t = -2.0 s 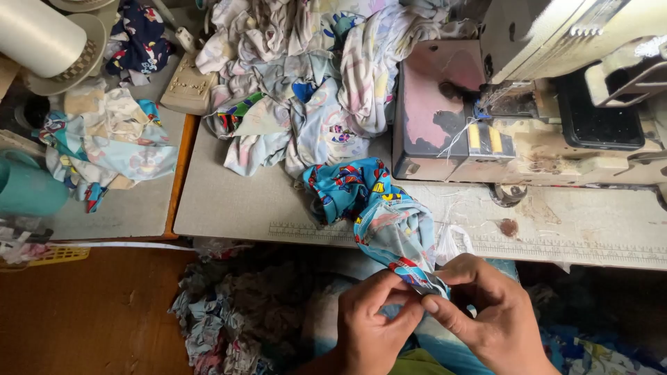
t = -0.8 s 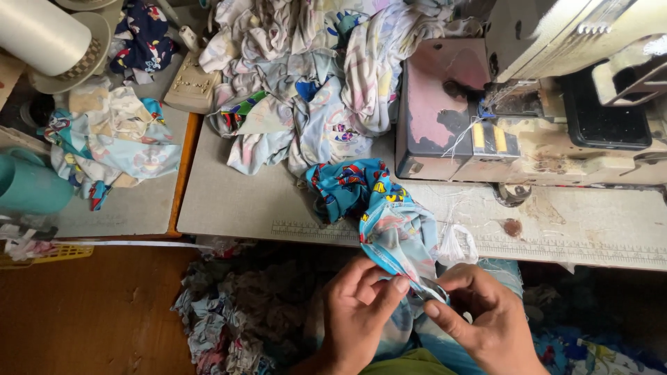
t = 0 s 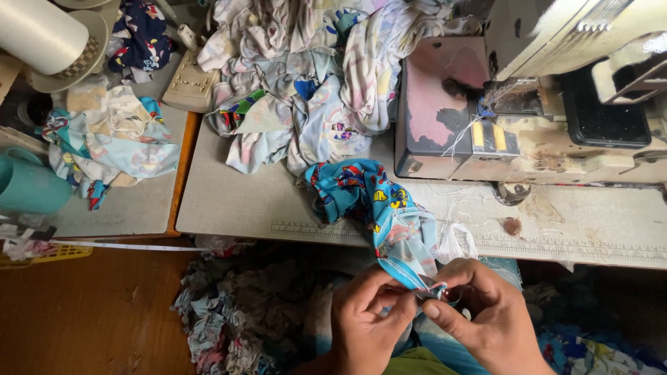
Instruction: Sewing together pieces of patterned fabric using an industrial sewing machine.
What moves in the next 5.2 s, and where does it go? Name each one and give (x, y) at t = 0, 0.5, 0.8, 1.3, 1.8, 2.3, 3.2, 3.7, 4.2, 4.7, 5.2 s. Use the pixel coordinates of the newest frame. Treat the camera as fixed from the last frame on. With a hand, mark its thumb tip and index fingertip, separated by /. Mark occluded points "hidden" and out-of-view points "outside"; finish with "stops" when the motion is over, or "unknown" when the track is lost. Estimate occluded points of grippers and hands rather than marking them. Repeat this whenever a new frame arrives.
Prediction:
red thread snips: (436, 290) (440, 295) (447, 307) (448, 309) (454, 297) (457, 294) (450, 292) (452, 296) (448, 290) (447, 286) (447, 281)
left hand: (411, 293)/(413, 283) (401, 289)/(404, 269) (389, 269)/(377, 295) (372, 241)/(375, 253) (422, 280)/(411, 235) (427, 290)/(397, 236) (420, 297)/(424, 252) (421, 286)/(425, 266) (427, 291)/(433, 272) (438, 292)/(434, 268) (437, 290)/(426, 258)
right hand: (427, 307)/(437, 292) (426, 303)/(438, 300) (423, 307)/(433, 298) (423, 309)/(431, 303) (438, 308)/(449, 295) (442, 309)/(455, 289) (442, 305)/(450, 292) (439, 306)/(452, 293) (438, 302)/(446, 291) (436, 300)/(445, 290) (436, 294)/(447, 286)

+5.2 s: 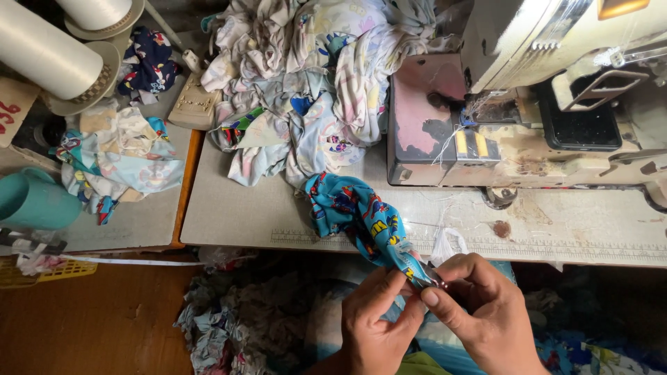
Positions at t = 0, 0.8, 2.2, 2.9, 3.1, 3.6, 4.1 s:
blue Superman-print fabric garment: (373, 224) (375, 225) (374, 222) (370, 223) (370, 222) (371, 222) (352, 228)
red thread snips: (438, 280) (448, 305) (440, 286) (439, 283) (439, 278) (501, 252) (551, 206)
left hand: (426, 287)/(414, 256) (361, 259)/(372, 270) (414, 275)/(408, 261) (415, 284)/(408, 278) (421, 285)/(411, 280) (392, 269)/(390, 246) (316, 233)/(320, 232)
right hand: (428, 292)/(438, 285) (422, 305)/(433, 306) (429, 298)/(440, 288) (424, 295)/(438, 286) (432, 283)/(438, 289) (490, 263)/(497, 254) (529, 217)/(538, 202)

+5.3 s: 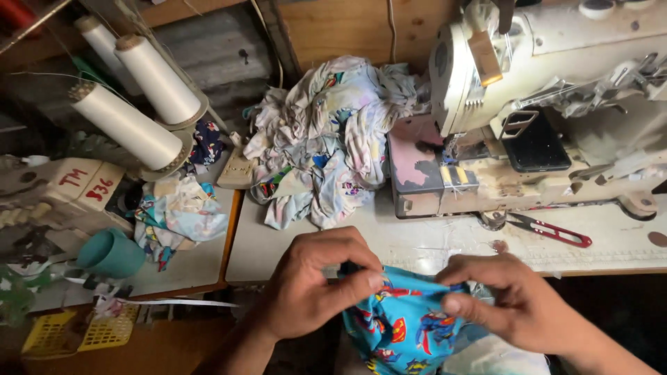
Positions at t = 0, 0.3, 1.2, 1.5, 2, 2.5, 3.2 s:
blue Superman-print fabric garment: (404, 318) (432, 303) (428, 264) (373, 259) (420, 217) (422, 210) (420, 217)
left hand: (383, 275)/(380, 282) (429, 293)/(405, 257) (419, 243)/(410, 232) (360, 195)/(357, 190) (431, 145)/(426, 142) (424, 139)/(433, 112) (424, 129)/(436, 104)
right hand: (446, 305)/(432, 298) (457, 299)/(457, 296) (473, 261)/(476, 262) (414, 301)/(410, 301) (466, 243)/(470, 253) (457, 255)/(453, 259) (454, 266)/(451, 265)

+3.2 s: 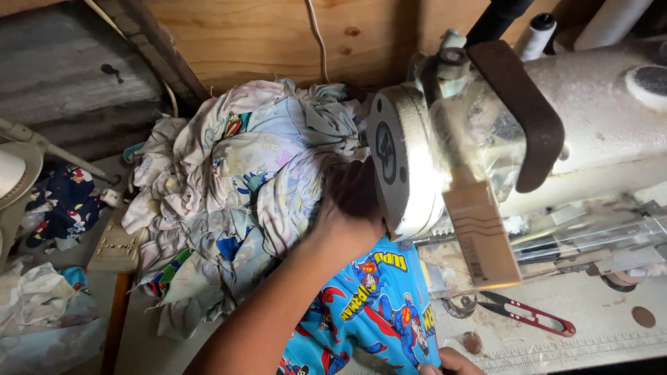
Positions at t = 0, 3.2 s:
blue Superman-print fabric garment: (373, 312) (344, 311)
left hand: (370, 197)/(384, 162) (214, 334)/(219, 322)
right hand: (419, 362)/(415, 352) (424, 361)/(438, 340)

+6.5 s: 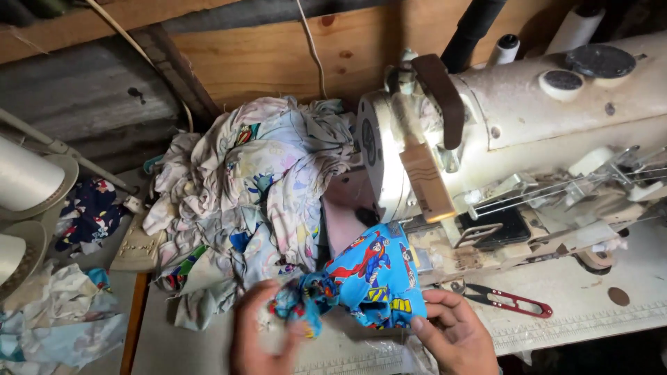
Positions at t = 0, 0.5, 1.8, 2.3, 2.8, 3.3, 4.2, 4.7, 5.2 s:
blue Superman-print fabric garment: (365, 283) (368, 296) (381, 250) (324, 226) (326, 263) (321, 269) (310, 315) (335, 343) (345, 337)
red thread snips: (509, 301) (509, 301) (509, 301) (502, 310) (504, 293) (366, 256) (385, 325) (385, 329) (414, 348)
left hand: (297, 318)/(274, 289) (317, 292)/(314, 277) (372, 217)/(366, 224) (309, 191)/(305, 187) (346, 286)/(325, 280) (307, 271)/(303, 287) (354, 339)/(354, 333) (335, 356)/(345, 356) (325, 340)/(333, 347)
right hand: (415, 321)/(422, 297) (424, 351)/(440, 328) outside (497, 323)/(498, 301) (513, 296)/(506, 287) (364, 261)/(367, 245) (345, 356)/(362, 333) (373, 352)/(374, 324) (378, 362)/(378, 350)

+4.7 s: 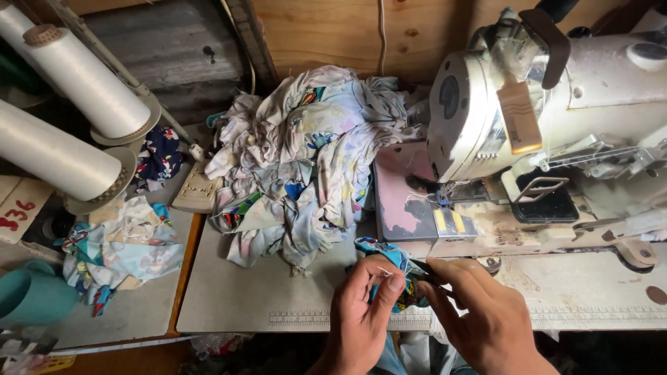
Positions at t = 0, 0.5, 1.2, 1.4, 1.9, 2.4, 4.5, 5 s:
blue Superman-print fabric garment: (394, 269) (396, 273) (399, 274) (398, 273) (407, 271) (419, 287) hidden hidden
red thread snips: (429, 276) (452, 300) (456, 295) (449, 303) (470, 305) (483, 283) (581, 301) hidden
left hand: (395, 277)/(400, 282) (381, 269)/(387, 278) (368, 264)/(372, 267) (369, 267)/(376, 267) (379, 268)/(387, 274) (383, 255)/(396, 263) (378, 343)/(387, 333) (328, 80)/(318, 88)
right hand: (423, 286)/(429, 261) (422, 300)/(423, 291) (452, 298)/(445, 279) (440, 306)/(438, 282) (454, 306)/(460, 289) (455, 275)/(448, 291) (570, 307)/(578, 282) unknown

